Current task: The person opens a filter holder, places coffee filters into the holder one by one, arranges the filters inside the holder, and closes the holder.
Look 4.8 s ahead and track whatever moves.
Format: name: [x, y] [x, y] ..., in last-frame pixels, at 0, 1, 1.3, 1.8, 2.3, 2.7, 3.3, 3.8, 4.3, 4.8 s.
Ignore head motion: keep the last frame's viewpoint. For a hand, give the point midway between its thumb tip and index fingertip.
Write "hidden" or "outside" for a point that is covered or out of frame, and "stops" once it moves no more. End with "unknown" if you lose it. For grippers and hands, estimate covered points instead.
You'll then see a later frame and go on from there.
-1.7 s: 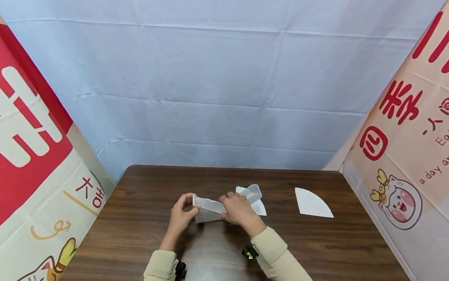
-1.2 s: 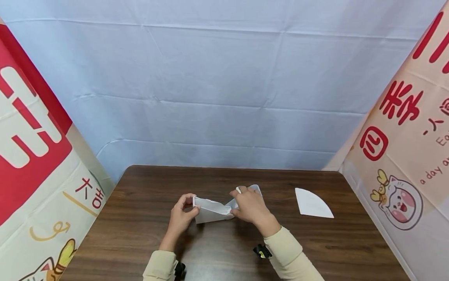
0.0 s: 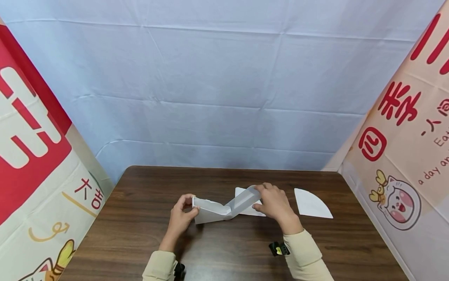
right hand: [258, 196] [263, 199] [263, 201] [259, 205] [260, 204] [259, 205] [263, 206] [266, 203] [266, 202] [267, 196]

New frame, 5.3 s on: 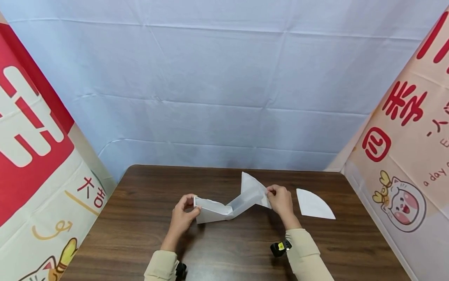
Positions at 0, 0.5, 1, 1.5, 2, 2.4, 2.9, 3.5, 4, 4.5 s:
white paper coffee filter: [253, 191] [257, 184] [259, 175] [252, 173] [244, 176] [238, 181] [231, 186] [227, 191] [223, 195] [219, 198]
right hand: [271, 191] [276, 185] [279, 178] [274, 176] [265, 178] [259, 181] [252, 186] [248, 189] [245, 193] [240, 195]

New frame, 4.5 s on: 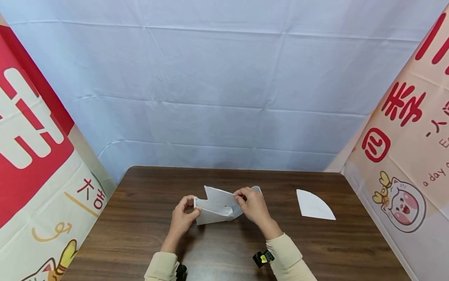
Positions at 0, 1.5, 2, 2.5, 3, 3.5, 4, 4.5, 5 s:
white paper coffee filter: [219, 199] [212, 206] stops
right hand: [240, 196] [233, 203] [231, 205] [230, 205] [229, 206] [230, 208] [230, 207] [225, 211] [227, 214]

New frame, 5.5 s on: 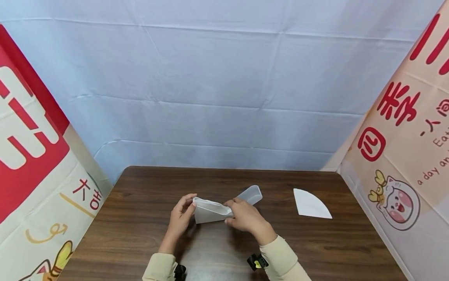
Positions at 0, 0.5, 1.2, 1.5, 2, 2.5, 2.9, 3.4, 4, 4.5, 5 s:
right hand: [230, 212] [236, 214] [251, 213] [260, 209] [280, 206] [290, 208] [295, 208] [306, 207] [314, 207] [323, 207] [327, 208]

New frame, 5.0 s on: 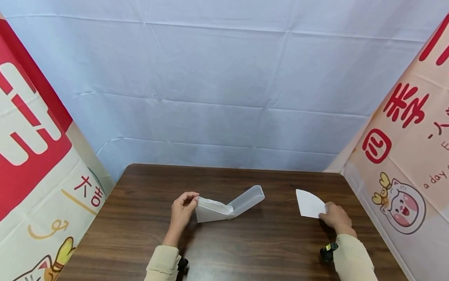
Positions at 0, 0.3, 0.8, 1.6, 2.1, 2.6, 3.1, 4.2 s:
white paper coffee filter: [311, 205] [311, 205] [312, 207] [308, 201] [303, 194] [301, 192] [298, 190] [277, 185]
right hand: [329, 210] [330, 210] [333, 211] [330, 206] [327, 199] [325, 196] [322, 195] [303, 190]

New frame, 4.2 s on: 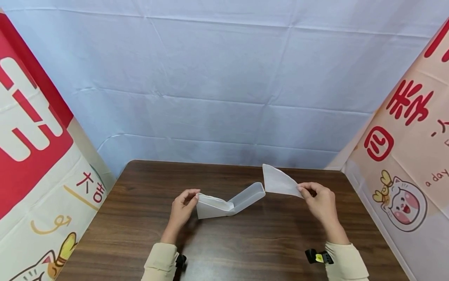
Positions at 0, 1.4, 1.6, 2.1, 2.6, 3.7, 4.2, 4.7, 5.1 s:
white paper coffee filter: [279, 182] [246, 179] [240, 181] [232, 187] [226, 192] [218, 199] [215, 203] stops
right hand: [304, 187] [272, 183] [267, 185] [257, 189] [251, 193] [242, 198] [240, 200] [238, 201] [237, 203]

